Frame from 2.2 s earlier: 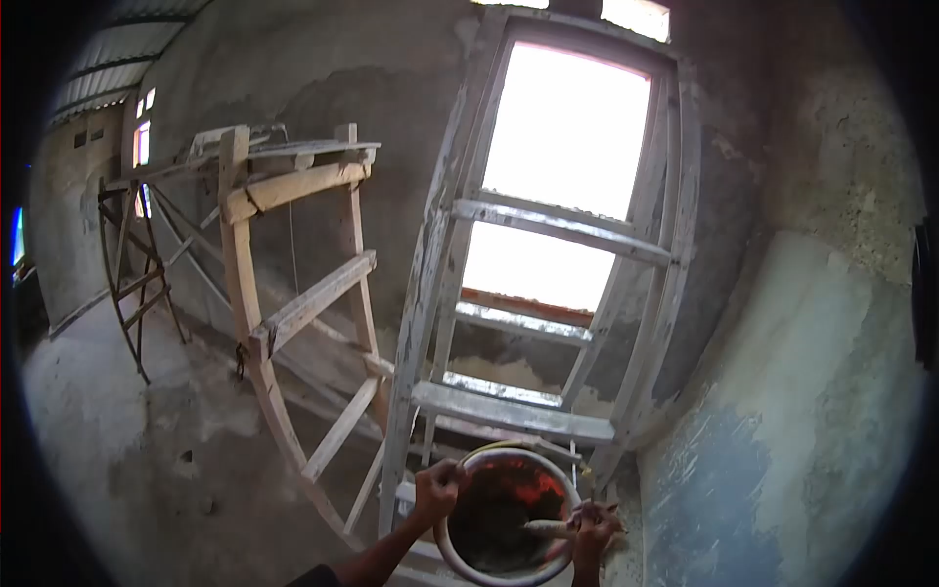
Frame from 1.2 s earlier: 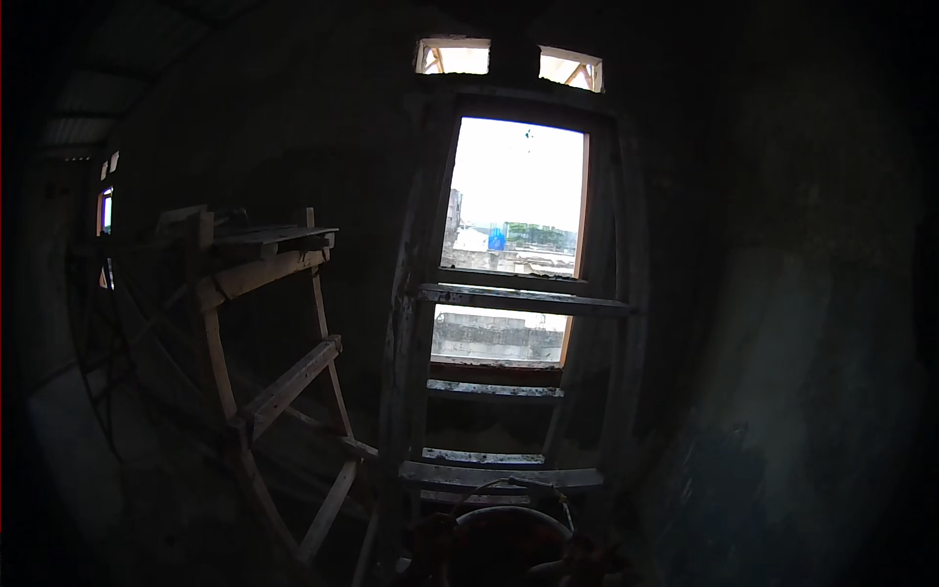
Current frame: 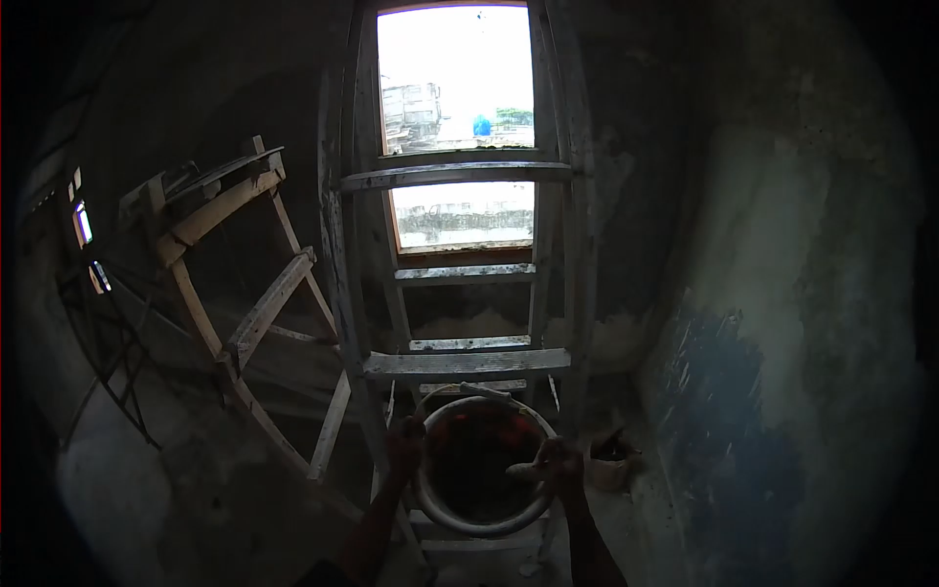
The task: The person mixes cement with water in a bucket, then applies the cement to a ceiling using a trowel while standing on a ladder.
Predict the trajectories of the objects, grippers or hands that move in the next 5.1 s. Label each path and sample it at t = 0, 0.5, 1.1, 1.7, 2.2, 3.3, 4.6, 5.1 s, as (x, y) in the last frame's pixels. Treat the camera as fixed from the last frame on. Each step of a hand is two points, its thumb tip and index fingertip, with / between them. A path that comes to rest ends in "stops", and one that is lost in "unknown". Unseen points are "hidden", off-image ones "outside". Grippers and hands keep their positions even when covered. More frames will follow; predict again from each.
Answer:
cement-stained orange bucket: (484, 464) (502, 481) (553, 465) (595, 311) (570, 274) (628, 12) (597, 1) outside
wooden-handled steel trowel: (511, 470) (527, 487) (590, 474) (653, 362) (602, 259) outside outside outside
left hand: (415, 422)/(420, 431) (436, 429)/(439, 444) (484, 390)/(484, 415) (547, 248)/(537, 276) (487, 203)/(480, 200) (496, 189)/(466, 206) (411, 5)/(401, 26) (416, 2)/(402, 21)
right hand: (548, 441)/(541, 454) (586, 457)/(580, 475) (689, 430)/(678, 458) (767, 261)/(762, 301) (698, 156)/(692, 181) outside outside outside

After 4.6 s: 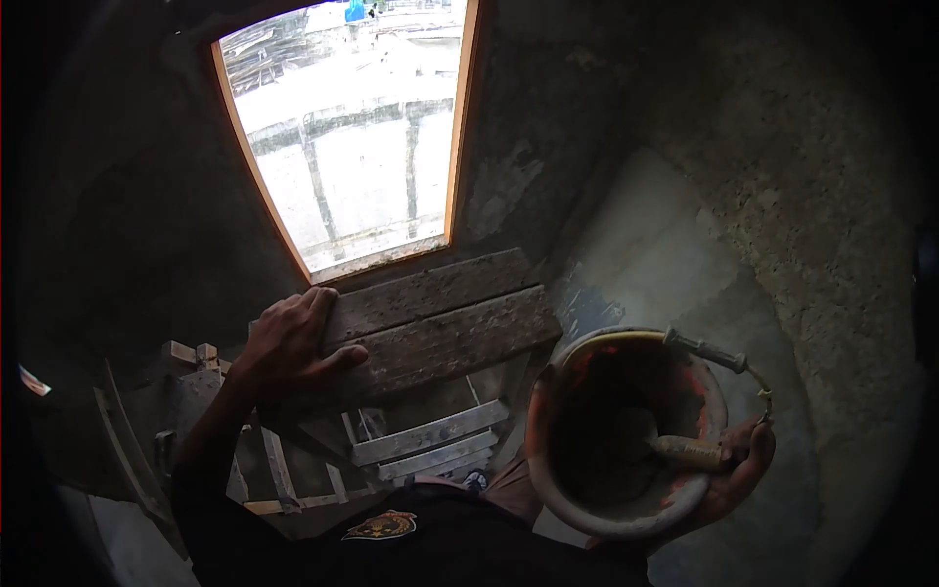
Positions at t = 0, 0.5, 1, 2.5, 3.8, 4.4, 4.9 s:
cement-stained orange bucket: (627, 434) (691, 365) (721, 180) (467, 220) (474, 190) outside outside
wooden-handled steel trowel: (656, 443) (724, 374) (774, 193) (563, 61) (528, 49) outside outside
left hand: (367, 351)/(329, 301) (367, 331)/(330, 300) (351, 323)/(322, 301) (343, 343)/(333, 343) (346, 302)/(340, 321) outside outside
right hand: (770, 427)/(748, 445) (836, 337)/(821, 366) (852, 122)/(861, 175) (658, 52)/(685, 118) (595, 7)/(618, 28) outside outside

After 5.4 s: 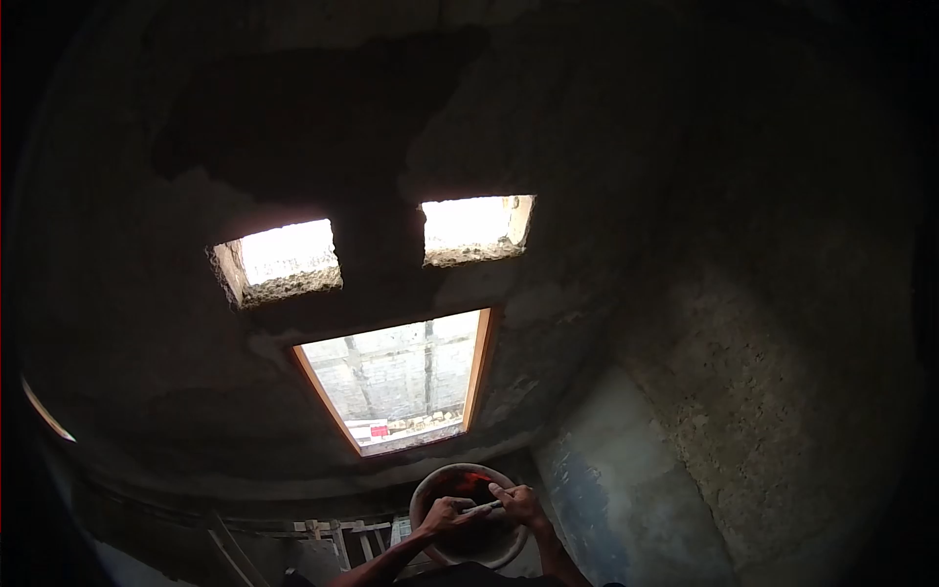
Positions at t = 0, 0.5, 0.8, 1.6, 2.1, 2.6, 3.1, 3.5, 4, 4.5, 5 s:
wooden-handled steel trowel: (491, 515) (499, 516) (503, 515) (512, 514) (499, 522) (494, 518) (498, 514) (501, 523) (497, 539) (487, 555) (479, 552)
left hand: (485, 512)/(477, 516) (491, 509)/(485, 521) (497, 516)/(491, 524) (486, 503)/(481, 503) (442, 490)/(431, 486) (442, 490)/(426, 488) (443, 491)/(428, 489) (444, 490)/(428, 490) (450, 490)/(435, 488) stops
right hand: (493, 485)/(510, 510) (498, 484)/(510, 507) (510, 485)/(514, 494) (520, 498)/(537, 492) (517, 495)/(525, 491) (528, 521)/(536, 521) (500, 521)/(498, 512) (510, 518)/(517, 516) (522, 542)/(527, 528) (507, 549)/(519, 546) (508, 558)/(513, 547)

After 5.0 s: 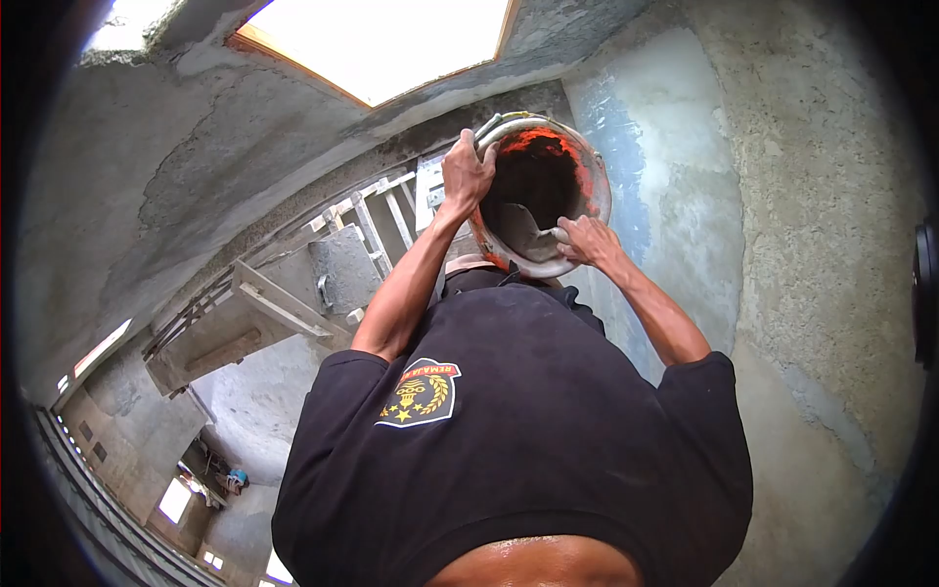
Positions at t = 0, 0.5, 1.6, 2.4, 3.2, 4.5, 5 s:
cement-stained orange bucket: (538, 197) (537, 198) (521, 194) (442, 220) (383, 245) (390, 215) (388, 213)
wooden-handled steel trowel: (528, 233) (570, 233) (636, 154) outside hidden hidden hidden
left hand: (497, 145)/(475, 147) (488, 153)/(465, 156) (528, 175)/(530, 177) (506, 179)/(469, 182) (398, 189)/(393, 212) (409, 163)/(407, 191) (410, 166)/(408, 193)
right hand: (563, 246)/(569, 230) (590, 255)/(594, 245) (639, 192)/(648, 192) outside unknown

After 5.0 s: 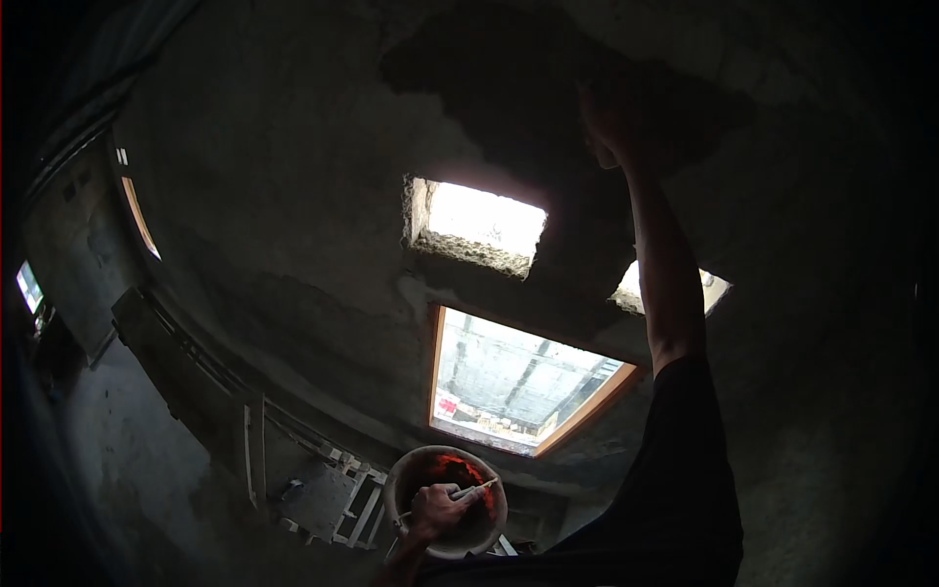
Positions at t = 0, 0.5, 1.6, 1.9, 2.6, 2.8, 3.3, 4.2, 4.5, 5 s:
cement-stained orange bucket: (446, 502) (441, 499) (437, 502) (439, 501) (440, 504) (441, 504) (444, 501) (451, 503) (472, 506) (517, 525)
wooden-handled steel trowel: (588, 103) (590, 98) (592, 102) (578, 92) (598, 115) (576, 93) (605, 109) (636, 181) (598, 419) (537, 560)
left hand: (483, 490)/(462, 502) (479, 486)/(455, 502) (476, 489)/(456, 501) (476, 489)/(456, 501) (478, 491)/(459, 502) (478, 493)/(459, 502) (481, 491)/(459, 504) (490, 492)/(472, 506) (505, 501)/(489, 512) (538, 517)/(519, 536)
right hand: (582, 78)/(586, 119) (584, 71)/(588, 111) (592, 72)/(593, 110) (580, 58)/(578, 100) (589, 79)/(589, 116) (573, 63)/(571, 98) (605, 74)/(605, 115) (635, 142)/(632, 181) (600, 472)/(616, 468) outside/(569, 582)

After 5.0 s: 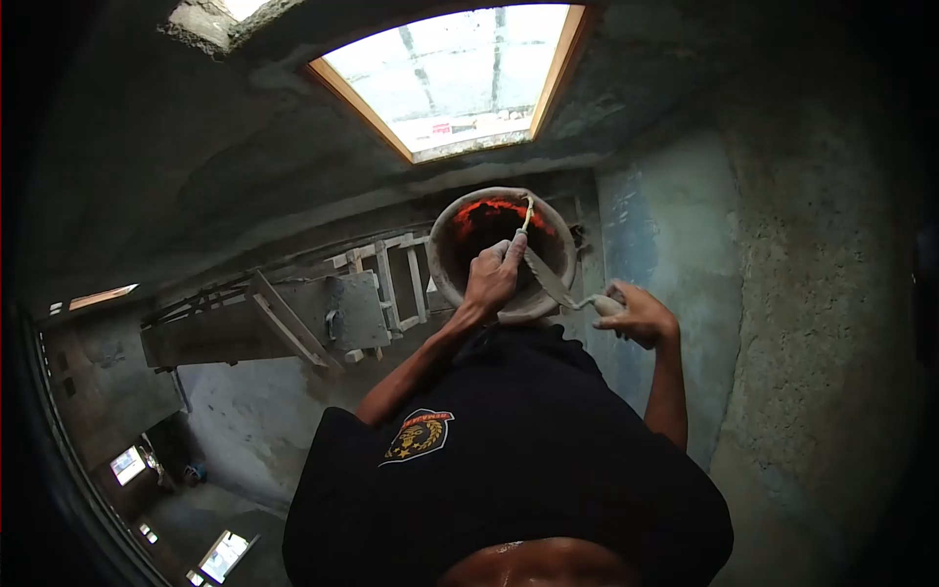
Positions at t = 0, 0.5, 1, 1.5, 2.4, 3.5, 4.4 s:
cement-stained orange bucket: (502, 255) (502, 257) (513, 257) (523, 262) (509, 261) (489, 268) (382, 254)
wooden-handled steel trowel: (555, 288) (539, 283) (537, 282) (537, 296) (545, 286) (550, 216) hidden
left hand: (522, 236)/(514, 268) (456, 237)/(438, 257) (458, 245)/(447, 258) (474, 244)/(465, 241) (452, 256)/(443, 259) (465, 243)/(448, 233) (426, 220)/(419, 242)
right hand: (600, 321)/(604, 307) (559, 295)/(577, 286) (572, 266)/(573, 266) (568, 289)/(566, 277) (578, 307)/(578, 289) (568, 263)/(585, 246) unknown

